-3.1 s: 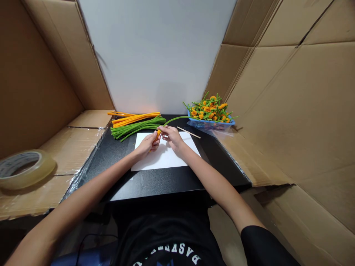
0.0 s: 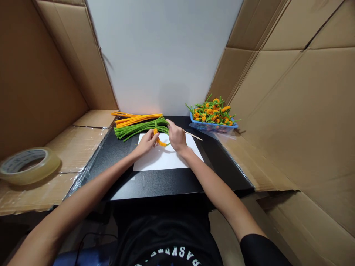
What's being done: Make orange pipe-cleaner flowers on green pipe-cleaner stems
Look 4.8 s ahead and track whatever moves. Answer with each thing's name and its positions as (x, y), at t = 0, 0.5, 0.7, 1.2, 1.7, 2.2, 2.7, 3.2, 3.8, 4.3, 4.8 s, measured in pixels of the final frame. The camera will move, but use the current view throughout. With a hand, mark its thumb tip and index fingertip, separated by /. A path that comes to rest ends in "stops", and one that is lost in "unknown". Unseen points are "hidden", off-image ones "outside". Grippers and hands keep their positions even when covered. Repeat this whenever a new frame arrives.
left hand: (161, 134)/(158, 136) (153, 138)/(154, 138) (153, 137)/(153, 138) (153, 138)/(155, 137) (156, 138)/(157, 138) (158, 136)/(158, 138) (160, 133)/(156, 131) (159, 134)/(159, 131) (158, 132)/(158, 129) (158, 134)/(158, 131) (157, 130)/(152, 125)
right hand: (167, 127)/(165, 120) (166, 133)/(163, 134) (166, 134)/(163, 134) (166, 134)/(163, 134) (161, 135)/(160, 134) (162, 131)/(160, 136) (166, 127)/(163, 131) (167, 127)/(164, 131) (165, 128)/(165, 130) (162, 130)/(161, 133) (160, 130)/(162, 134)

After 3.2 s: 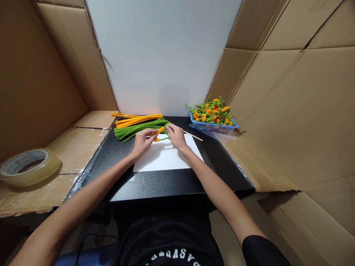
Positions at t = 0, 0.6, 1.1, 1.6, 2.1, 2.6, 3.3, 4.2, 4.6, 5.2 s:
left hand: (159, 134)/(159, 132) (158, 133)/(158, 130) (158, 135)/(158, 132) (157, 131)/(152, 125) (156, 132)/(148, 128) (155, 133)/(150, 126) (157, 133)/(154, 129) (159, 134)/(160, 132) (160, 136)/(159, 132) (157, 132)/(153, 129)
right hand: (167, 128)/(164, 131) (165, 128)/(165, 131) (162, 131)/(161, 134) (160, 131)/(162, 134) (159, 135)/(160, 137) (160, 130)/(162, 134) (165, 128)/(163, 131) (163, 131)/(161, 134) (161, 131)/(161, 135) (163, 129)/(162, 132)

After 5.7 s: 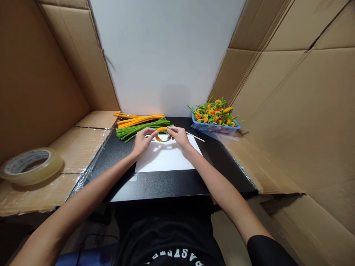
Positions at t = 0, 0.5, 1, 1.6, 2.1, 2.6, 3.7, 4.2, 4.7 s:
green pipe-cleaner stem with orange coil flower: (161, 130) (161, 134) (170, 134) (163, 135) (159, 136) (159, 138) (162, 141) (161, 140) (162, 135)
left hand: (160, 132)/(157, 132) (158, 136)/(157, 136) (158, 133)/(156, 136) (164, 137)/(159, 137) (156, 136)/(154, 135) (157, 135)/(154, 137) (158, 140)/(156, 142) (155, 140)/(154, 142) (144, 135)/(144, 135)
right hand: (166, 129)/(165, 131) (168, 128)/(169, 132) (173, 126)/(175, 131) (165, 129)/(167, 131) (162, 134)/(164, 137) (161, 139)/(163, 141) (167, 139)/(167, 139) (165, 138)/(166, 139) (175, 133)/(175, 135)

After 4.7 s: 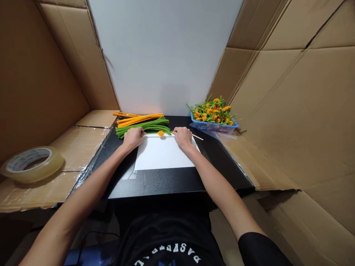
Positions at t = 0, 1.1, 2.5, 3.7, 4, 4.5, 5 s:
green pipe-cleaner stem with orange coil flower: (161, 134) (153, 131) (158, 126) (161, 130) stops
left hand: (143, 134)/(143, 134) (158, 132)/(157, 130) (153, 128)/(155, 127) (158, 132)/(158, 133) stops
right hand: (174, 132)/(173, 134) (166, 132)/(165, 132) (164, 124)/(164, 129) (160, 133)/(159, 128) (160, 133)/(156, 132) stops

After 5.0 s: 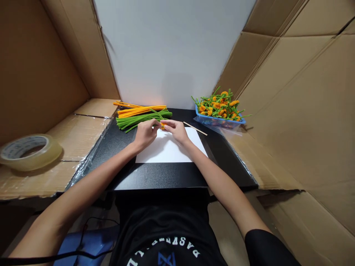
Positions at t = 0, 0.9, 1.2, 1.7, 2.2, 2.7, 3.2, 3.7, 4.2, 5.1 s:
left hand: (159, 126)/(160, 127) (163, 126)/(160, 127) (163, 128)/(162, 129) (162, 129)/(162, 129) (161, 128)/(161, 129) (159, 127)/(160, 127) (158, 127)/(159, 127) (160, 127)/(161, 128) (157, 119)/(157, 117) (162, 127)/(163, 124)
right hand: (161, 125)/(159, 122) (161, 125)/(158, 120) (164, 130)/(158, 124) (165, 129)/(158, 121) (164, 130)/(156, 125) (165, 129)/(156, 123) (161, 128)/(158, 124) (163, 129)/(160, 125) (166, 127)/(167, 119) (161, 124)/(163, 124)

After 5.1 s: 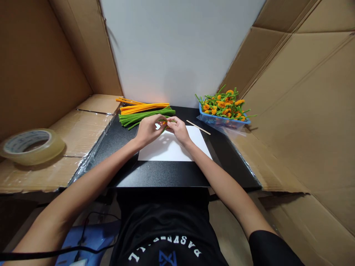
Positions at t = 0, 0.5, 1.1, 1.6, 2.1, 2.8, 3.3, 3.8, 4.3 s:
left hand: (165, 125)/(167, 122) (165, 125)/(164, 127) (163, 127)/(164, 128) (161, 127)/(162, 130) (165, 126)/(164, 127) (163, 126)/(163, 129) stops
right hand: (165, 121)/(167, 122) (166, 121)/(167, 122) (170, 126)/(169, 123) (169, 127)/(169, 122) (168, 128)/(169, 121) (164, 127)/(162, 123) (165, 123)/(164, 122) stops

